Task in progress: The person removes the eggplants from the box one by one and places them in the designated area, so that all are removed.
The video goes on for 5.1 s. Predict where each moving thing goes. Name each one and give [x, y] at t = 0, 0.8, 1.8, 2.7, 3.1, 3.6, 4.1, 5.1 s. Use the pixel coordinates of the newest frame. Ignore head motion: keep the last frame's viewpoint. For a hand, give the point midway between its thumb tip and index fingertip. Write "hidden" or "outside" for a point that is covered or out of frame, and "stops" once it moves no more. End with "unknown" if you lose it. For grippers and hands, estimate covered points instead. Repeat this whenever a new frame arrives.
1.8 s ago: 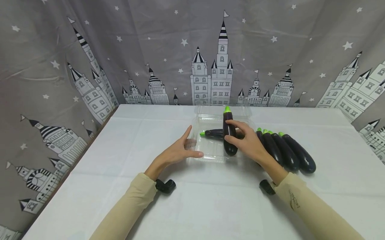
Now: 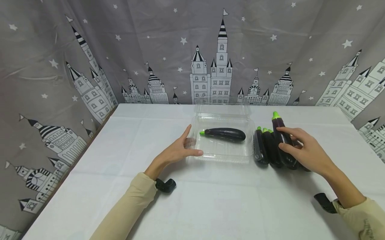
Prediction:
dark purple eggplant with green stem: [284, 140] [306, 141] [314, 147] [312, 152] stops
right hand: [271, 136] [293, 135] [300, 142] [302, 144] [306, 146] [304, 145] [305, 141] [268, 142]

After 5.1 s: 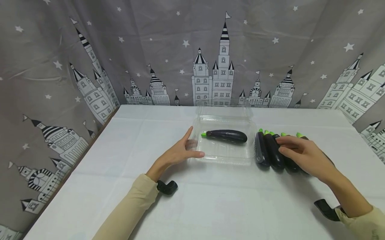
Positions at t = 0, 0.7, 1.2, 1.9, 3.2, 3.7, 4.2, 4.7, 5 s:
dark purple eggplant with green stem: [226, 135] [226, 135] [226, 135] [225, 135] [223, 143] [223, 143] [223, 140] [222, 137] [223, 134]
right hand: [270, 144] [245, 145] [235, 142] [222, 133] [213, 142] [212, 142] [212, 140] [212, 136] [214, 133]

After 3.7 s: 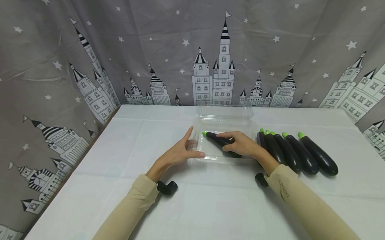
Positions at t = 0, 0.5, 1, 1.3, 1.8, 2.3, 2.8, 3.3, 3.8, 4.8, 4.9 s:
dark purple eggplant with green stem: [223, 143] [223, 140] [223, 137] [224, 134] [224, 134] [232, 135] [255, 137] [277, 140] [293, 143] [337, 149] [339, 151]
right hand: [212, 142] [213, 140] [212, 136] [214, 133] [214, 132] [222, 132] [244, 131] [268, 137] [283, 141] [327, 142] [330, 142]

